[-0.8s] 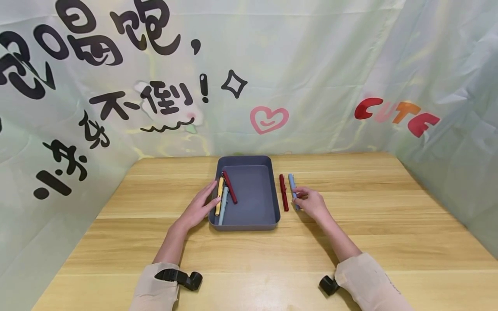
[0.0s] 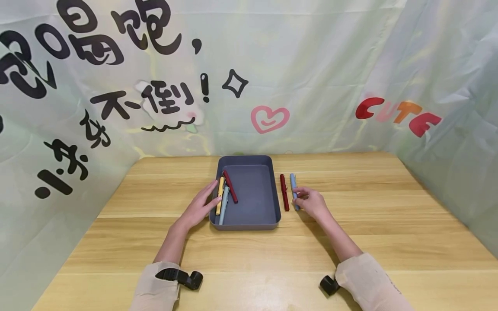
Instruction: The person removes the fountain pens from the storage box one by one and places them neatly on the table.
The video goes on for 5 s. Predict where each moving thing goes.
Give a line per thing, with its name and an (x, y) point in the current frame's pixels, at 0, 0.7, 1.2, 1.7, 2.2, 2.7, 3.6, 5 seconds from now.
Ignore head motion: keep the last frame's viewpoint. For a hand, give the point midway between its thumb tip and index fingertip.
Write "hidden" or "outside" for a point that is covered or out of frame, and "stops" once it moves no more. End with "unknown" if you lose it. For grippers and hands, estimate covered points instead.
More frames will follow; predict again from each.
dark red fountain pen: (231, 187) (231, 187) (231, 187) (231, 187) (231, 187) (231, 187) (231, 186) (243, 190)
right hand: (298, 196) (298, 191) (285, 188) (264, 183) (246, 179) (233, 182) (232, 189) (245, 195)

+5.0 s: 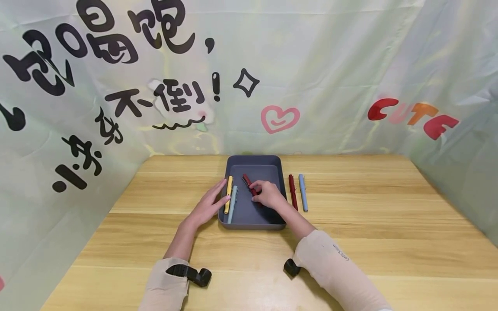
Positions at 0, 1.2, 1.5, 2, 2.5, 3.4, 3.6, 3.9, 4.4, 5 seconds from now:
dark red fountain pen: (252, 189) (252, 192) (252, 192) (254, 191) (257, 188) (280, 184) (285, 185) (292, 185) (304, 184) (314, 186)
right hand: (254, 194) (256, 194) (256, 195) (258, 194) (262, 192) (284, 188) (289, 188) (297, 188) (310, 187) (320, 189)

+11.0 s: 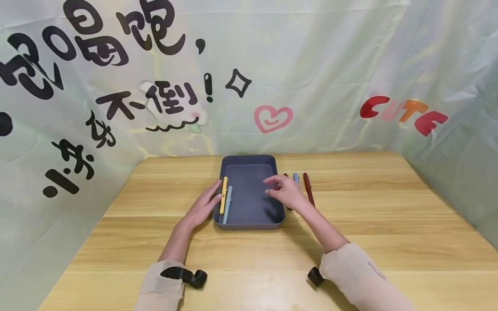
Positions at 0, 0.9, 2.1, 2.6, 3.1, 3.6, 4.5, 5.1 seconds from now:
gray-blue fountain pen: (227, 205) (227, 205) (231, 205) (242, 201) (243, 202) (243, 202) (243, 201) (250, 197)
right hand: (269, 188) (235, 197) (231, 206) (242, 202) (243, 205) (242, 208) (243, 205) (250, 200)

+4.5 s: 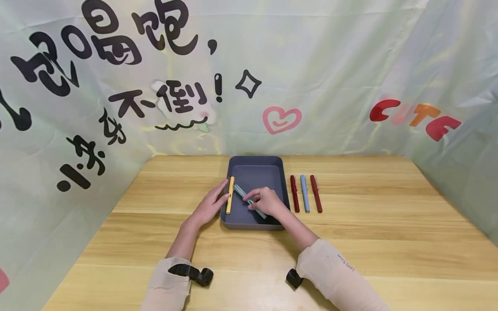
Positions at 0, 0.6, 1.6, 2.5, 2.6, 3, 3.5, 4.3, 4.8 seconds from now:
gray-blue fountain pen: (250, 201) (257, 198) (279, 191) (304, 187) (305, 187) (313, 186) (322, 186) (330, 188) (333, 189)
right hand: (250, 205) (257, 201) (280, 193) (304, 188) (307, 188) (315, 187) (324, 186) (334, 186) (337, 188)

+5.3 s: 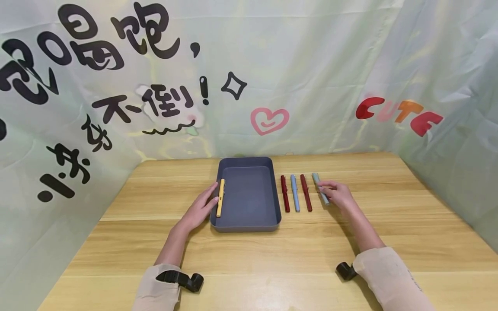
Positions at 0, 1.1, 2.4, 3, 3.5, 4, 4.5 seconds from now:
right hand: (325, 186) (322, 189) (323, 191) (323, 190) (317, 184) (299, 184) (277, 185)

